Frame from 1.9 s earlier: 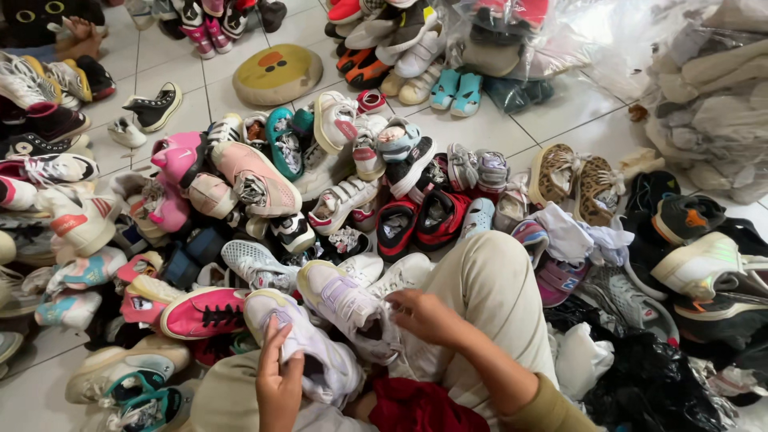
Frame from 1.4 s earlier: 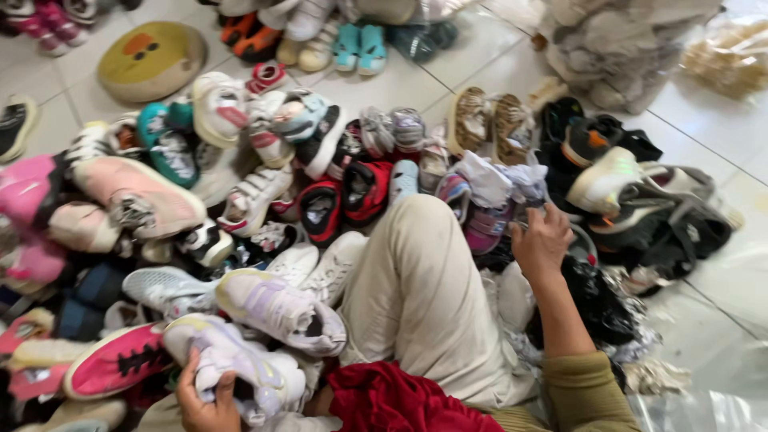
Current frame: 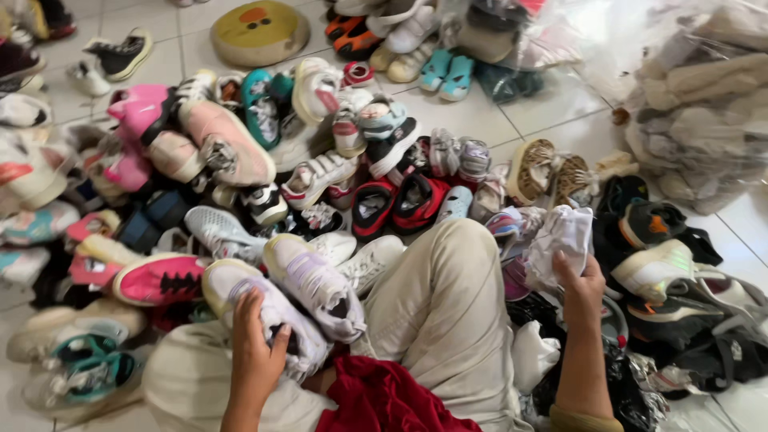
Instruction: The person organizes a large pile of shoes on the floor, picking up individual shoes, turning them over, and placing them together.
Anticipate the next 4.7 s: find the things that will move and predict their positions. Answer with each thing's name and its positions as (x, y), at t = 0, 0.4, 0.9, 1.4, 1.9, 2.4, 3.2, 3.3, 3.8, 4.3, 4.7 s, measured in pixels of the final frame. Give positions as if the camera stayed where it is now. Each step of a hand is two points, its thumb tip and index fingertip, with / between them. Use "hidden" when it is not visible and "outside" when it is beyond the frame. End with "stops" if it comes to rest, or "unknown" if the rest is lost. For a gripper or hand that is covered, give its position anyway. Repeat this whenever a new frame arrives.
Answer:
white and lavender sneaker: (264, 318) (264, 318) (263, 321) (264, 322) (255, 318) (262, 320) (257, 317) (257, 317) (246, 318) stops
large crumpled white paper: (560, 246) (493, 240) (513, 229) (423, 264) (297, 343) (296, 348) (294, 346) (296, 346) (300, 341) (304, 336) (295, 335)
left hand: (284, 325)/(262, 295) (274, 323)/(258, 303) (259, 318)/(260, 320) (268, 315)/(265, 312) (265, 322)/(264, 313) (276, 336)/(277, 316) (288, 329)/(283, 316) (287, 327)/(283, 316) (278, 320)/(276, 312) stops
right hand: (561, 254)/(561, 250) (491, 258)/(513, 226) (508, 241)/(534, 226) (429, 279)/(442, 239) (302, 347)/(292, 306) (315, 355)/(304, 330) (296, 361)/(302, 337) (306, 353)/(306, 338) (284, 328)/(281, 303) (311, 349)/(317, 299) (300, 348)/(300, 339)

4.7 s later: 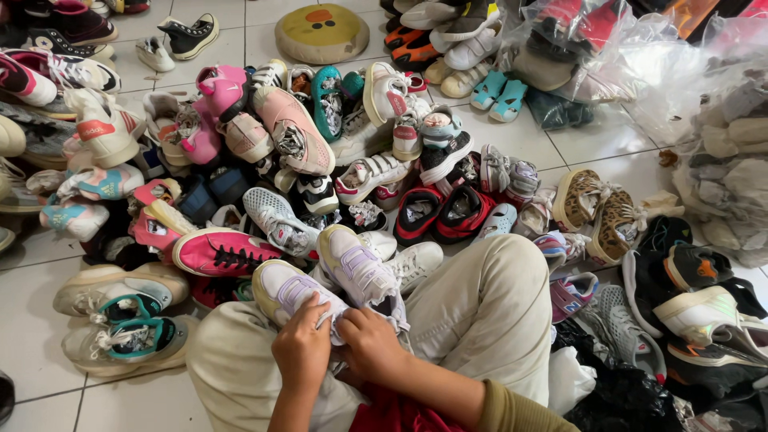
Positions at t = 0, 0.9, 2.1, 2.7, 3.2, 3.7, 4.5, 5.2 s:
white and lavender sneaker: (361, 274) (361, 274) (356, 273) (363, 275) (375, 273) (378, 274) (354, 274) (355, 274)
large crumpled white paper: (340, 326) (341, 335) (350, 339) stops
small crumpled white paper: hidden hidden hidden hidden hidden (595, 319) (386, 305) (387, 315)
left hand: (323, 314)/(327, 305) (321, 315)/(324, 306) (341, 331)/(303, 304) (344, 340)/(309, 306) (386, 306)/(376, 272) (376, 301)/(373, 273) (370, 280)/(371, 275) (370, 283)/(372, 277)
right hand: (343, 341)/(345, 331) (351, 340)/(339, 335) (372, 337)/(371, 321) (402, 333)/(399, 309) (545, 355)/(548, 318) (595, 317)/(596, 311) (395, 318)/(396, 305) (390, 318)/(393, 288)

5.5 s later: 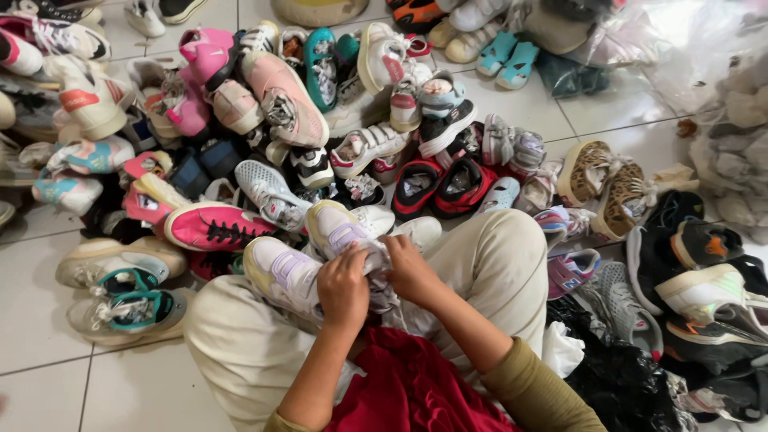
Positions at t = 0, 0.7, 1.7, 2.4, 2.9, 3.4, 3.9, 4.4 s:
white and lavender sneaker: (288, 276) (288, 276) (288, 276) (288, 276) (304, 284) (302, 278) (300, 279) (310, 262)
white and lavender sneaker: (347, 244) (349, 242) (348, 243) (347, 242) (359, 249) (355, 247) (352, 249) (385, 242)
small crumpled white paper: (379, 274) (381, 279) (382, 274) (384, 275) (384, 280) (382, 281) (382, 284) (398, 281)
left hand: (361, 255)/(367, 251) (379, 285)/(368, 251) (379, 287)/(369, 255) (371, 274)/(370, 251) (337, 297)/(288, 265) (329, 307)/(307, 268) (327, 289)/(310, 270) (329, 280)/(315, 253)
right hand: (382, 274)/(379, 239) (390, 298)/(387, 256) (393, 292)/(391, 259) (385, 278)/(389, 255) (370, 318)/(370, 298) (359, 331)/(360, 302) (356, 335)/(353, 312) (366, 325)/(374, 307)

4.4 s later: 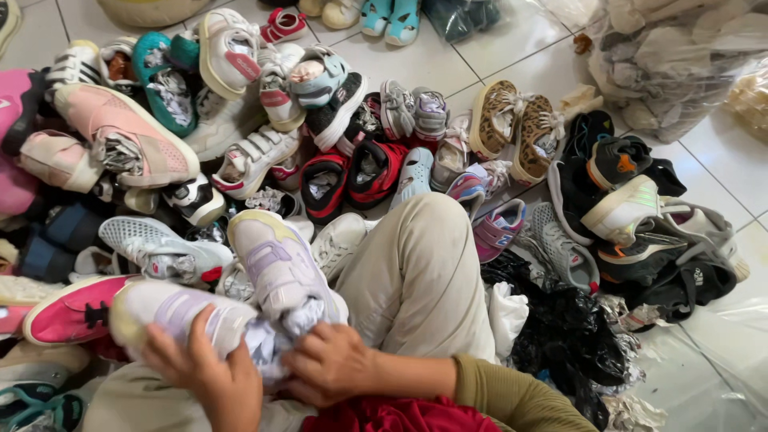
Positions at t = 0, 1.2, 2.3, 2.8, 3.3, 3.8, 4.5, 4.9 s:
white and lavender sneaker: (198, 330) (463, 102) (471, 120) stops
white and lavender sneaker: (286, 274) (537, 123) (526, 132) stops
white velcro sneaker with iridescent stripes: (624, 210) (624, 210) (628, 213) (625, 213) (320, 221) (264, 284) (149, 356) (170, 354)
white lace-up sneaker: (278, 245) (278, 245) (278, 245) (278, 245) (278, 245) (278, 245) (278, 245) (257, 274)
white lace-up sneaker: (337, 245) (337, 245) (337, 245) (337, 245) (337, 245) (337, 245) (337, 245) (325, 260)
left hand: (236, 336)/(206, 314) (273, 266)/(268, 264) (274, 273)/(269, 269) (269, 301)/(265, 289) (276, 302)/(264, 280) (250, 304)/(248, 287) (169, 388)/(109, 383) (182, 383)/(133, 372)
right hand: (279, 383)/(287, 356) (472, 152)/(482, 134) (607, 228)/(656, 240) (576, 235)/(600, 230) (335, 308)/(343, 298) (299, 348)/(304, 336) (284, 288)/(255, 287) (272, 295)/(264, 301)

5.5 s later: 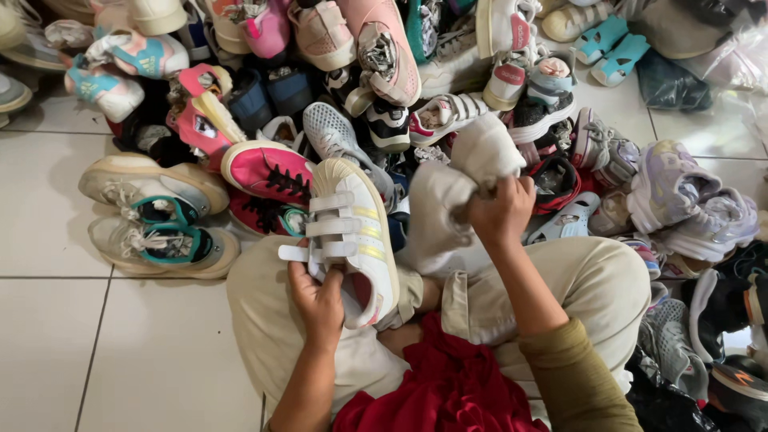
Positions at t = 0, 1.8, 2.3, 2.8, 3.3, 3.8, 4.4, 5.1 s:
white velcro sneaker with iridescent stripes: (353, 240) (454, 212) (419, 213) (425, 215) (431, 217) (427, 213) (439, 212) (440, 210)
white velcro sneaker with iridescent stripes: hidden outside outside (457, 214) (368, 234) (366, 235) (366, 227) (366, 227)
white lace-up sneaker: (434, 216) (404, 170) stops
white lace-up sneaker: (487, 156) (460, 188) stops
left hand: (340, 269)/(310, 240) (403, 239)/(380, 214) (374, 242)/(344, 238) (371, 283)/(378, 270) (339, 302)/(343, 280) (388, 244)/(390, 241) (435, 249)/(420, 253) (436, 255)/(459, 223)
right hand: (482, 195)/(492, 194) outside outside (472, 322)/(477, 313) (396, 306)/(398, 292) (442, 265)/(438, 253) (443, 255)/(449, 255) (444, 260)/(457, 267)

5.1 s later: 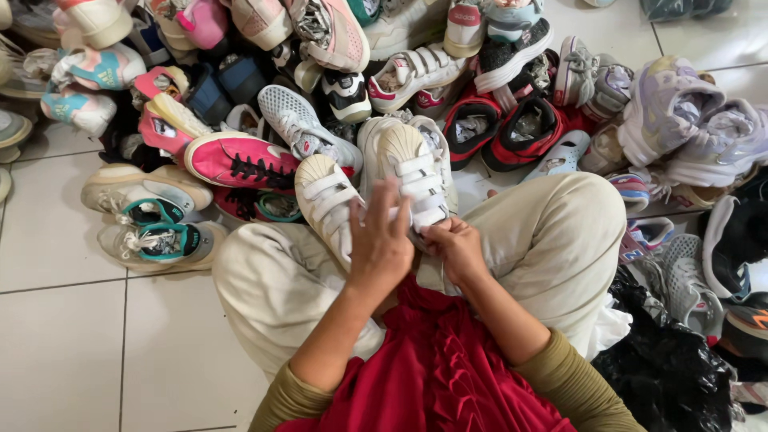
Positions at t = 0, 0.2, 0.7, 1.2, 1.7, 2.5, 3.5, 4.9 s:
white velcro sneaker with iridescent stripes: (412, 180) (417, 177) (436, 185) (447, 189) (446, 188) (438, 191) (403, 198) (403, 198)
black plastic bag: (666, 366) (666, 366) (666, 366) (658, 374) (738, 395) outside (414, 266) (442, 285)
left hand: (400, 226)/(411, 193) (425, 219)/(427, 205) (430, 208)/(426, 211) (421, 211)/(423, 199) (413, 214)/(415, 216) (417, 226)/(410, 215) (428, 299)/(436, 264) (395, 281)/(431, 259)
right hand: (424, 229)/(438, 234) (424, 238)/(431, 238) (454, 226)/(463, 227) (583, 315)/(615, 294) (702, 322)/(695, 309) outside (502, 328)/(486, 302) (446, 326)/(448, 305)

